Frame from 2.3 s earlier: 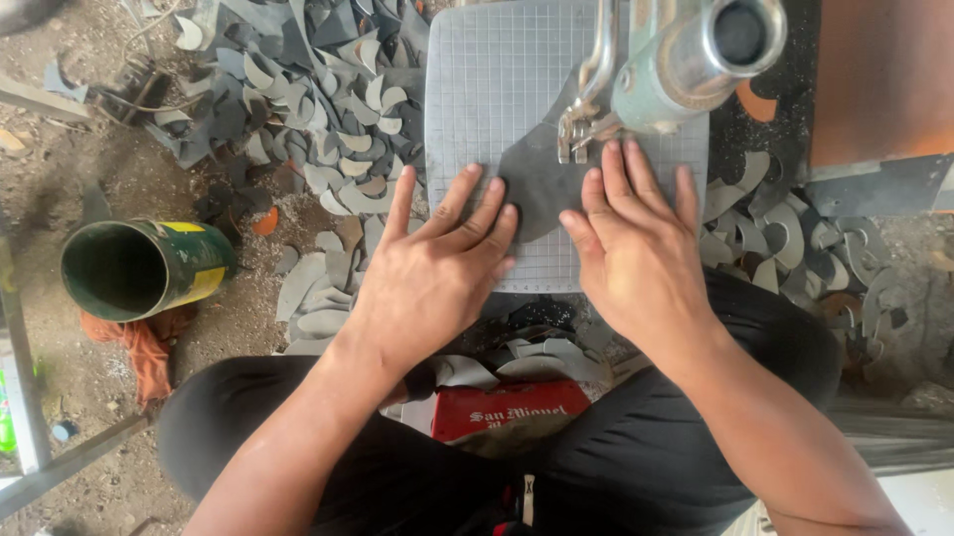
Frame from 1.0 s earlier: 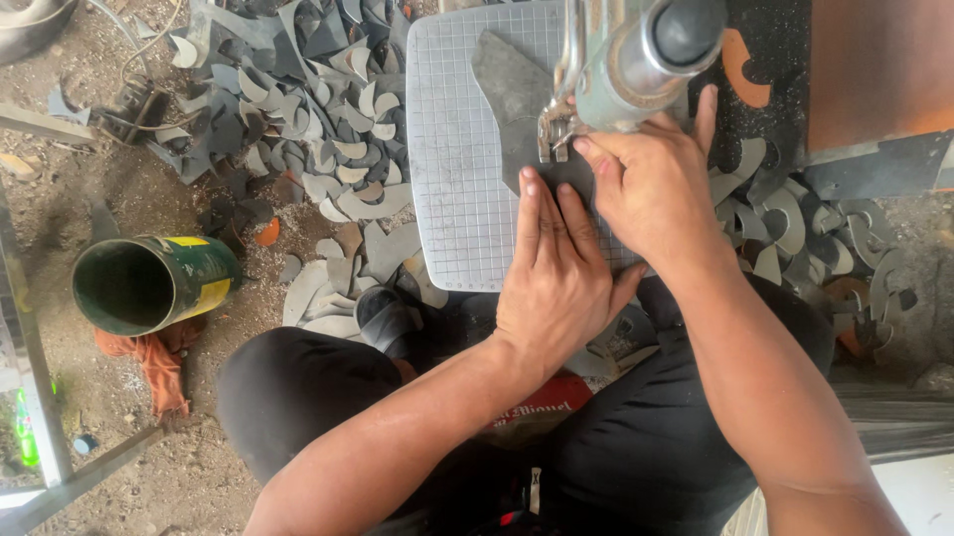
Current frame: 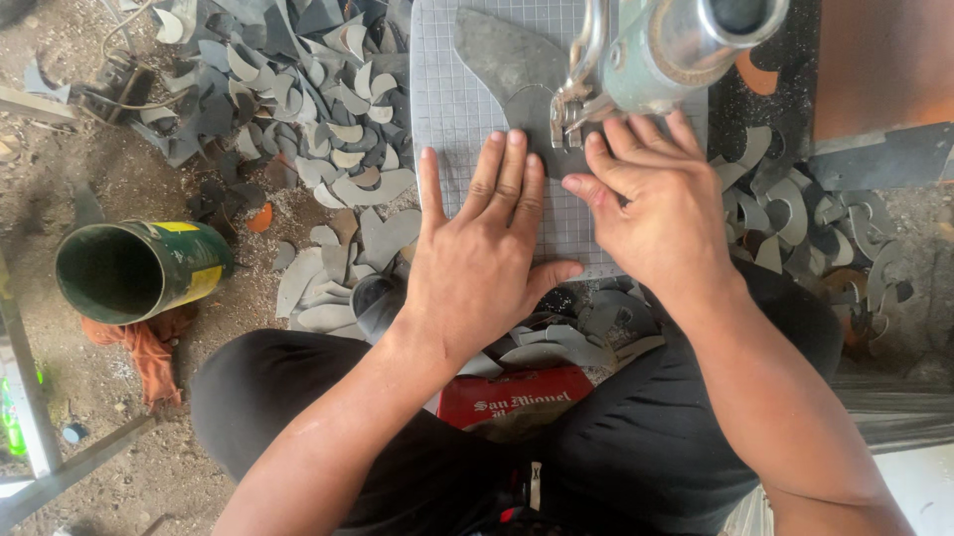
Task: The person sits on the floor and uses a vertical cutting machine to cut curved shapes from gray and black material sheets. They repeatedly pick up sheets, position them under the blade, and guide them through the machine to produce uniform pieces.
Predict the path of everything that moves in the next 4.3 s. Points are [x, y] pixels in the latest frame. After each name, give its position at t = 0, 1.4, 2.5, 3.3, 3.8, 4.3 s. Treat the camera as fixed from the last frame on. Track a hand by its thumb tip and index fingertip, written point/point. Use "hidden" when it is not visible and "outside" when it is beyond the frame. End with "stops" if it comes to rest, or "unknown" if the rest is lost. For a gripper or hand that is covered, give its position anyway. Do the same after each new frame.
dark gray curved sheet piece: [534, 89] [515, 51] hidden hidden hidden hidden
dark gray curved sheet piece: hidden hidden hidden [582, 384] [574, 199] [593, 171]
left hand: [576, 272]/[530, 160] [572, 211]/[538, 120] [466, 292]/[461, 279] [506, 375]/[506, 362] [533, 258]/[510, 190] [543, 225]/[529, 171]
right hand: [571, 184]/[591, 147] [615, 112]/[606, 53] [800, 168]/[807, 133] [774, 139]/[785, 99] [634, 245]/[635, 179] [653, 178]/[640, 127]

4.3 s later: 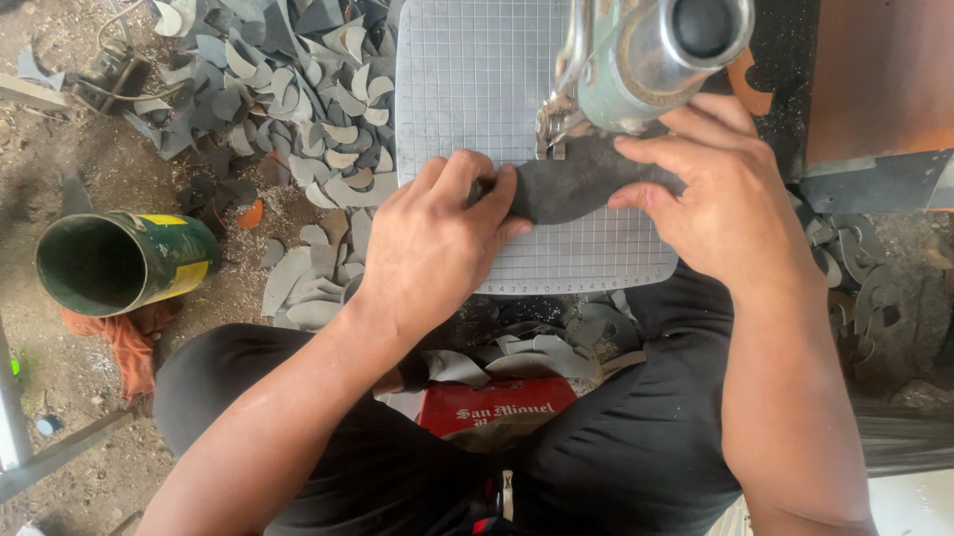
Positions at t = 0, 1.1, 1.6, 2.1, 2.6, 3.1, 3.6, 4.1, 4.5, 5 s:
dark gray curved sheet piece: [574, 182] [564, 169] [547, 150] [564, 180] [562, 183] [545, 178] [542, 168] [555, 162] [540, 132] [545, 116]
left hand: [522, 233]/[510, 178] [490, 144]/[490, 80] [489, 101]/[474, 20] [536, 230]/[498, 152] [531, 191]/[501, 114] [513, 150]/[519, 73] [515, 112]/[534, 41] [534, 156]/[507, 106] [539, 198]/[515, 167] [527, 174]/[512, 128]
right hand: [634, 192]/[622, 140] [562, 213]/[613, 184] [540, 193]/[592, 161] [644, 230]/[614, 204] [571, 254]/[578, 212] [521, 240]/[552, 205] [501, 214]/[536, 186] [561, 185]/[583, 152] [623, 114]/[604, 54] [632, 123]/[620, 95]

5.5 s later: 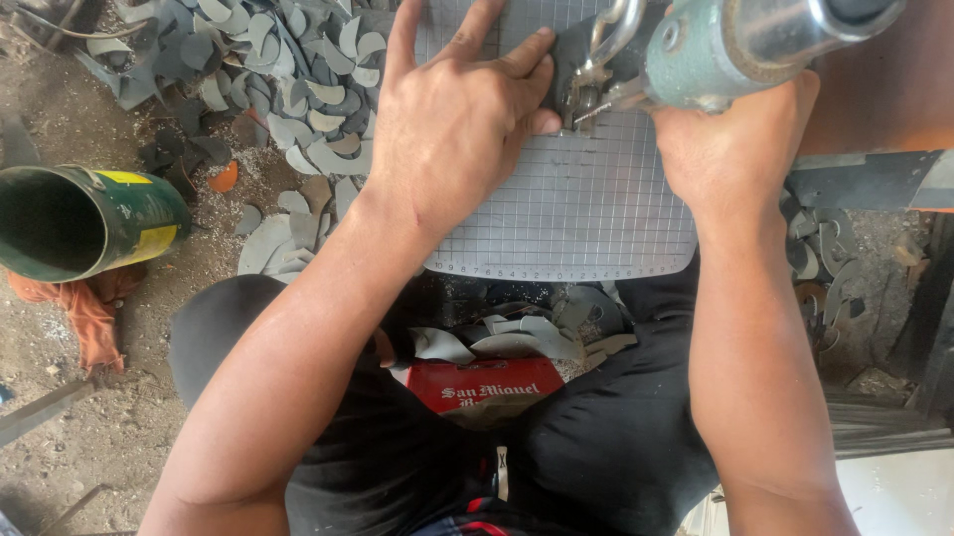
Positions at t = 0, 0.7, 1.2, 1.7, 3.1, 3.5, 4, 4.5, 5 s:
light gray curved sheet piece: hidden hidden hidden [517, 344] [566, 133] [569, 123] [587, 123] [585, 106] [545, 129]
right hand: [644, 72]/[671, 40] [816, 73]/[840, 46] [873, 145]/[882, 131] [872, 110]/[891, 86] [628, 161]/[610, 139] [639, 133]/[619, 112] [652, 69]/[659, 40] [683, 2]/[693, 7] [587, 147]/[595, 105]

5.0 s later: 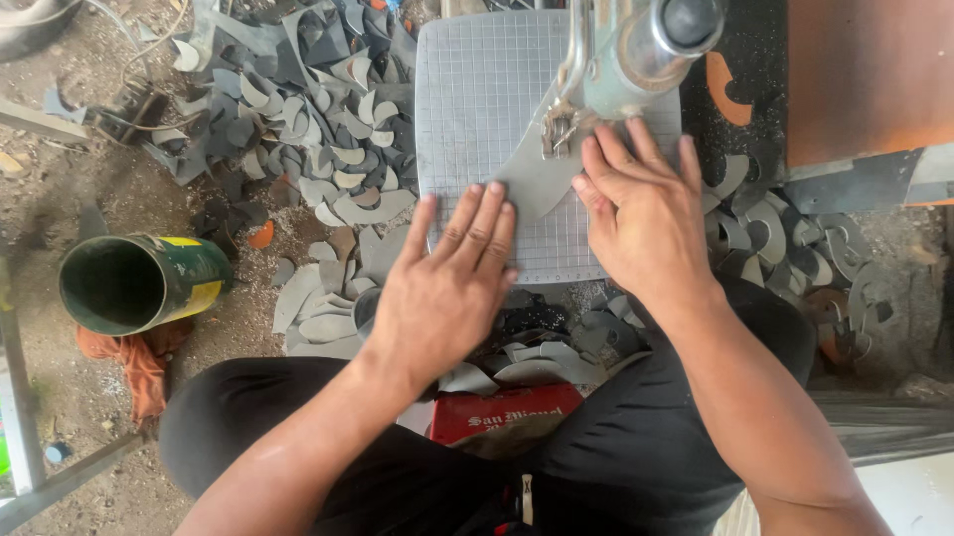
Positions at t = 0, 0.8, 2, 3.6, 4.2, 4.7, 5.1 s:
light gray curved sheet piece: [540, 171] [544, 137] [536, 110] [499, 75] [509, 74] hidden hidden
beige-gray curved sheet piece: hidden [436, 299] [436, 299] [436, 299] [436, 299] [436, 299] [416, 266]
left hand: [513, 272]/[505, 205] [619, 282]/[553, 200] [581, 305]/[531, 163] [578, 213]/[530, 133] [535, 240]/[495, 139] [395, 313]/[383, 312] [452, 311]/[434, 287]
right hand: [580, 182]/[583, 146] [588, 134]/[582, 130] [570, 213]/[591, 176] [583, 148]/[593, 94] [606, 92]/[624, 59] unknown

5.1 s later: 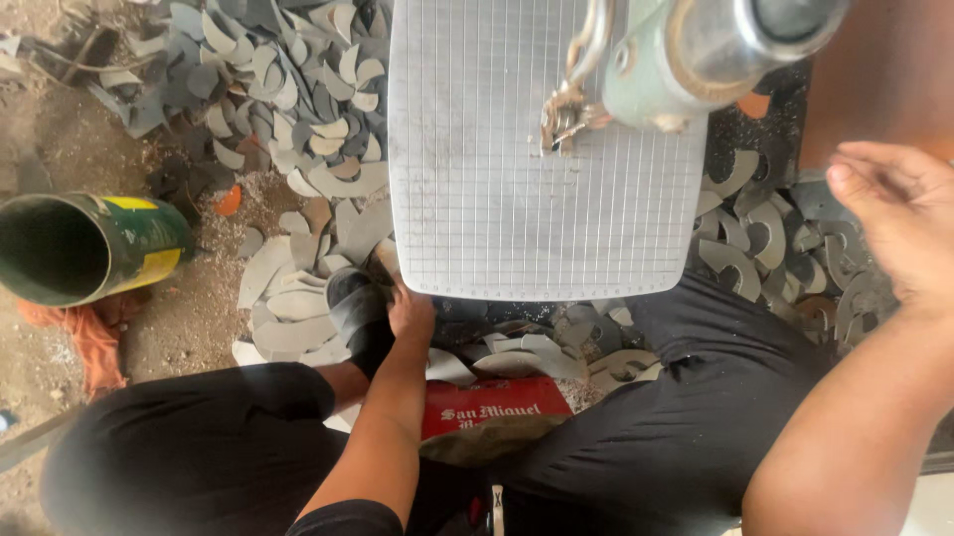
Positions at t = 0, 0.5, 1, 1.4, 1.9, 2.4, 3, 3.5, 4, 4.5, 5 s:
beige-gray curved sheet piece: [389, 261] [363, 243] [477, 250] [537, 221] [578, 182] [574, 185] [568, 170] [557, 159] [546, 162] [554, 168] [547, 183]
left hand: [429, 302]/[411, 276] [369, 252]/[380, 256] [561, 353]/[556, 334] [474, 284]/[475, 225] [528, 242]/[526, 198] [515, 212]/[519, 180] [487, 160]/[502, 105] [488, 113]/[489, 29] [495, 128]/[480, 41] [536, 207]/[491, 118] [512, 166]/[506, 80]
right hand: [826, 172]/[840, 146] [786, 139]/[799, 113] [646, 234]/[653, 177] [585, 260]/[584, 201] [635, 198]/[629, 147] [616, 203]/[625, 156] [567, 211]/[614, 188] [539, 204]/[590, 173] [528, 204]/[581, 161] [574, 255]/[580, 201] [522, 257]/[550, 203]

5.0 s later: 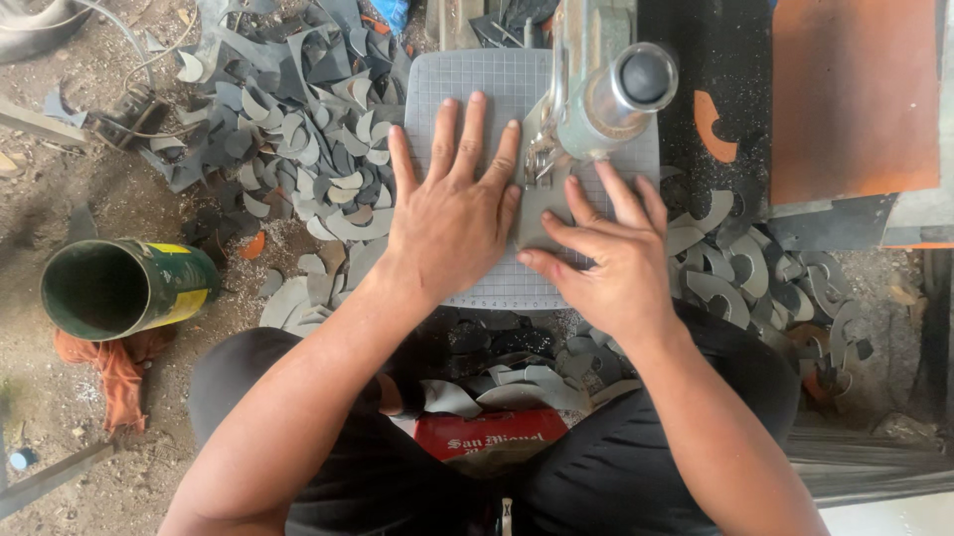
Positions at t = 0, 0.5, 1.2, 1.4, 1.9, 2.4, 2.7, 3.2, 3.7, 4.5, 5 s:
beige-gray curved sheet piece: [541, 201] [541, 193] [541, 190] [534, 184] [527, 181] [541, 172] [543, 161] [540, 141] [546, 128] hidden hidden
small beige crescent offcut: hidden hidden hidden hidden hidden hidden hidden hidden hidden [541, 101] [597, 167]
left hand: [512, 188]/[508, 123] [516, 163]/[527, 100] [527, 129]/[544, 71] [534, 115]/[550, 58] [542, 111]/[543, 36] [524, 227]/[505, 189] [522, 206]/[508, 176] [524, 190]/[512, 155] [522, 176]/[517, 139] [520, 118]/[495, 78] [474, 336]/[468, 330]
right hand: [522, 263]/[545, 220] [503, 247]/[527, 212] [499, 260]/[500, 205] [490, 267]/[490, 210] [466, 249]/[479, 182] [592, 179]/[589, 159] [597, 158]/[593, 141] [594, 144]/[599, 128] [601, 141]/[604, 123] [679, 133]/[680, 109] [864, 171]/[880, 152]

